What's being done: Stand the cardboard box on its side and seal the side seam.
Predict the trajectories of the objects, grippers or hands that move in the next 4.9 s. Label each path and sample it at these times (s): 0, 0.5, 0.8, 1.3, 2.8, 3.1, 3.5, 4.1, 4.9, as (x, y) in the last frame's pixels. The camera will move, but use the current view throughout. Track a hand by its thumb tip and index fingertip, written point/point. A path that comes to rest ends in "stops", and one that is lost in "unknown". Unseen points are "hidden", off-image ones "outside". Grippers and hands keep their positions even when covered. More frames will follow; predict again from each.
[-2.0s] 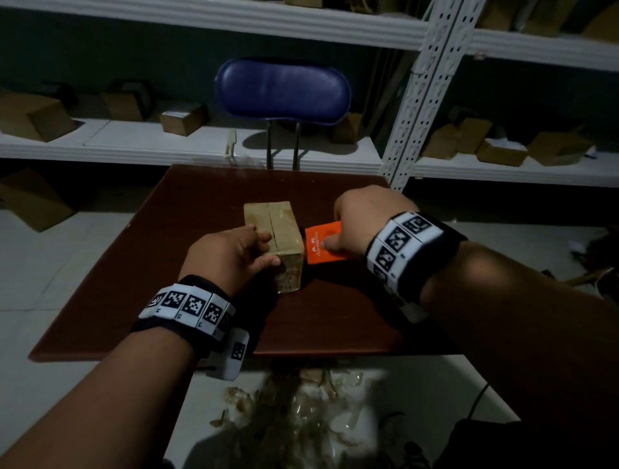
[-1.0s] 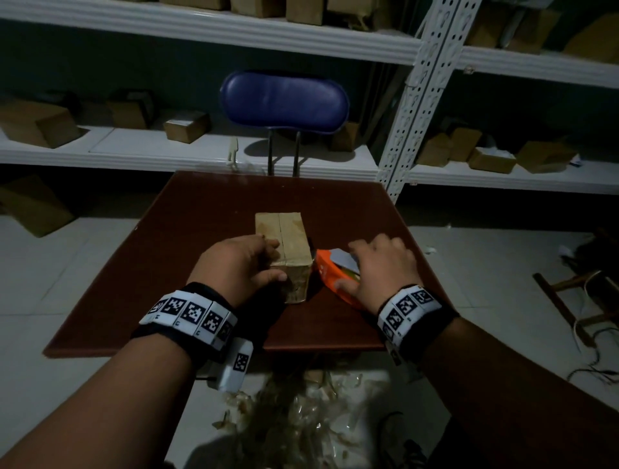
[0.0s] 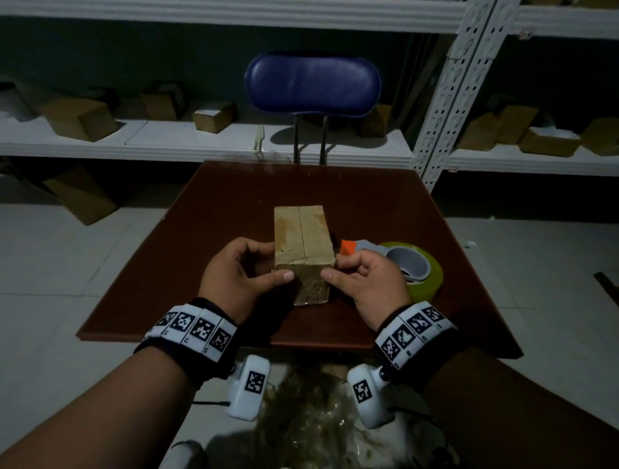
small brown cardboard box: (305, 253) (294, 257) (294, 256) (296, 256) (292, 253) (293, 253) (294, 253) (297, 254) (293, 258)
left hand: (290, 278)/(273, 255) (266, 273)/(258, 274) (267, 286)/(257, 273) (258, 279)/(262, 279) (261, 263)/(257, 272) (263, 261)/(258, 268) (265, 255)/(265, 258) (276, 262)/(275, 263) (276, 252)/(257, 234)
right hand: (323, 274)/(335, 268) (326, 264)/(331, 268) (318, 280)/(328, 271) (333, 267)/(332, 271) (326, 263)/(326, 264) (323, 257)/(323, 255) (313, 262)/(322, 257) (314, 260)/(319, 260) (303, 249)/(323, 232)

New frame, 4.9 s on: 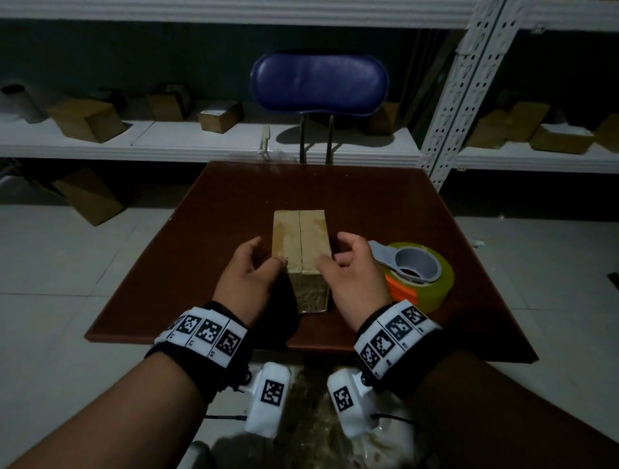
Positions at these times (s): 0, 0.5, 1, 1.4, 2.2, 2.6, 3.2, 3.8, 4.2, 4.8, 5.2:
left hand: (284, 254)/(265, 235) (278, 258)/(293, 247) (295, 252)/(294, 249) (276, 242)/(287, 249) (299, 274)/(275, 232) (300, 293)/(275, 236) (305, 303)/(253, 239) (282, 251)/(286, 248) (274, 261)/(281, 259) (248, 234)/(245, 258) (260, 241)/(240, 235)
right hand: (312, 251)/(332, 233) (319, 246)/(320, 232) (316, 248)/(326, 230) (334, 243)/(328, 230) (307, 266)/(325, 225) (300, 278)/(326, 226) (313, 263)/(329, 236) (316, 245)/(306, 244) (337, 230)/(342, 220) (353, 241)/(340, 252) (344, 253)/(336, 240)

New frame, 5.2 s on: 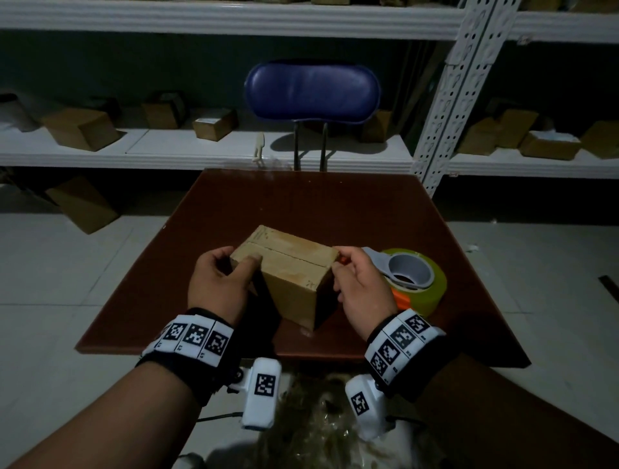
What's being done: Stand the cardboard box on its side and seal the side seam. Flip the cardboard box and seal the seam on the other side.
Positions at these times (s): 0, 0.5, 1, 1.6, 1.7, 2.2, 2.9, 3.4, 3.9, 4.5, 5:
small brown cardboard box: (287, 274) (297, 264) (295, 260) (298, 257) (298, 257) (298, 251) stops
orange tape dispenser with tape roll: (399, 279) (399, 279) (399, 279) (392, 274) (393, 274) (394, 239) (361, 280) (359, 274) (360, 270) stops
left hand: (253, 249)/(234, 243) (274, 263)/(275, 252) (268, 251)/(270, 240) (268, 248)/(270, 241) (269, 247)/(271, 240) (238, 219)/(239, 215) (300, 255)/(305, 257) (296, 249)/(294, 259) (288, 246)/(290, 255) (295, 249)/(296, 256) (299, 252)/(295, 262)
right hand: (337, 260)/(329, 248) (322, 266)/(327, 272) (316, 273)/(324, 269) (359, 284)/(397, 237) (357, 289)/(392, 240) (385, 246)/(403, 210) (351, 286)/(351, 240) (342, 280)/(350, 236) stops

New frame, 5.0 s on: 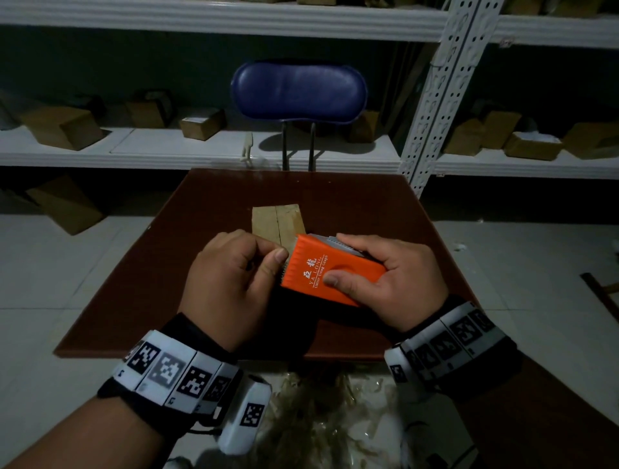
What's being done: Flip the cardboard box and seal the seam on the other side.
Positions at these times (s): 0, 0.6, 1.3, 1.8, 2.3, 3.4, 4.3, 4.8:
small brown cardboard box: (280, 249) (280, 249) (280, 249) (280, 249) (280, 249) (280, 249) (282, 245) (282, 262)
orange tape dispenser with tape roll: (343, 271) (351, 271) (366, 266) (367, 267) (370, 267) (360, 258) (363, 254) (367, 270)
left hand: (280, 252)/(277, 262) (261, 244)/(258, 252) (246, 239)/(246, 248) (242, 244)/(242, 252) (231, 241)/(229, 247) (246, 274)/(234, 266) (292, 269)/(287, 240) (285, 285)/(282, 272)
right hand: (327, 276)/(336, 236) (336, 278)/(344, 237) (348, 275)/(356, 234) (352, 275)/(358, 234) (356, 274)/(362, 236) (343, 269)/(360, 238) (347, 267)/(362, 235) (350, 285)/(360, 246)

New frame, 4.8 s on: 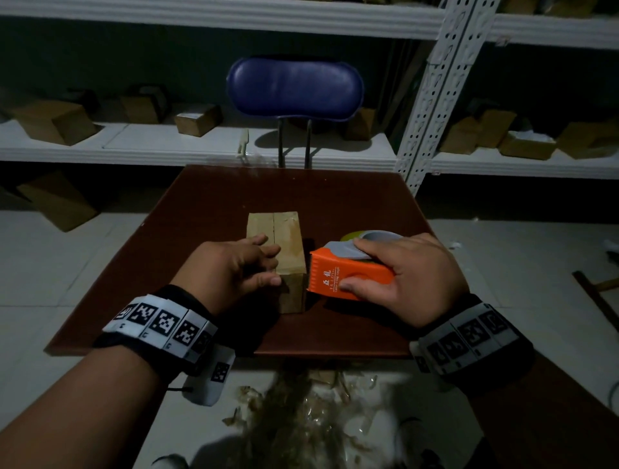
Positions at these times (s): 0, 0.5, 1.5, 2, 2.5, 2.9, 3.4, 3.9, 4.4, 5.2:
orange tape dispenser with tape roll: (362, 268) (369, 267) (380, 267) (360, 263) (374, 256) (363, 276) (378, 276) stops
left hand: (279, 283)/(276, 270) (273, 287)/(274, 274) (282, 288)/(276, 272) (278, 286)/(279, 271) (284, 286)/(283, 277) (284, 295)/(285, 247) (260, 303)/(245, 274) (246, 288)/(244, 286) (250, 275)/(250, 278) (247, 271)/(248, 275)
right hand: (344, 283)/(355, 244) (353, 284)/(363, 242) (365, 282)/(375, 245) (335, 264)/(359, 237) (354, 250)/(376, 236) (339, 283)/(356, 255) (313, 287)/(323, 264) (325, 274)/(327, 277) (325, 267)/(326, 274) (327, 261)/(313, 269)

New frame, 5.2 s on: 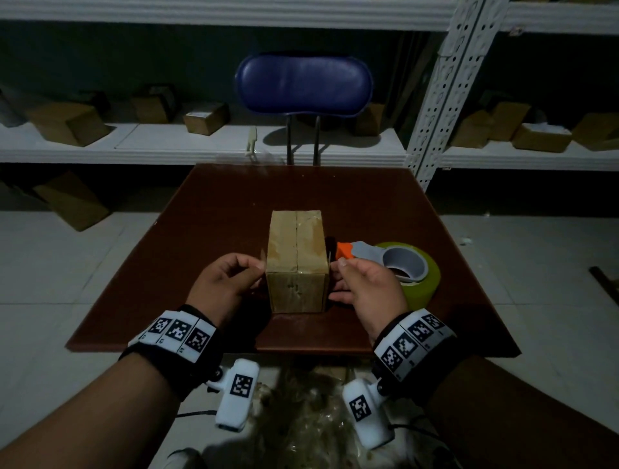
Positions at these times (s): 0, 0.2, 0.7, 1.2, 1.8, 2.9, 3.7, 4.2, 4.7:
left hand: (261, 267)/(262, 271) (261, 254)/(265, 271) (261, 250)/(266, 268) (246, 245)/(250, 256) (277, 273)/(268, 265) (277, 264)/(260, 257) (282, 276)/(263, 265) (282, 247)/(277, 234) (295, 258)/(290, 232)
right hand: (340, 258)/(326, 266) (335, 257)/(322, 262) (331, 250)/(320, 256) (322, 254)/(331, 247) (309, 262)/(315, 257) (308, 263)/(318, 241) (313, 251)/(315, 237) (314, 238)/(311, 233) (305, 251)/(299, 233)

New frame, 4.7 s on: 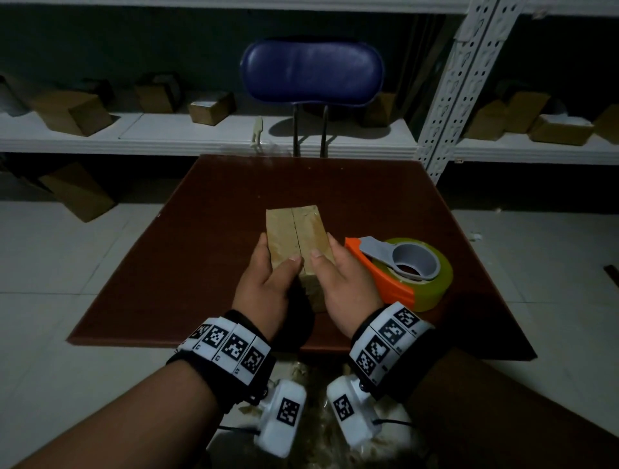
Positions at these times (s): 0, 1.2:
left hand: (302, 255)/(296, 226) (289, 261)/(274, 236)
right hand: (312, 247)/(306, 227) (321, 245)/(327, 228)

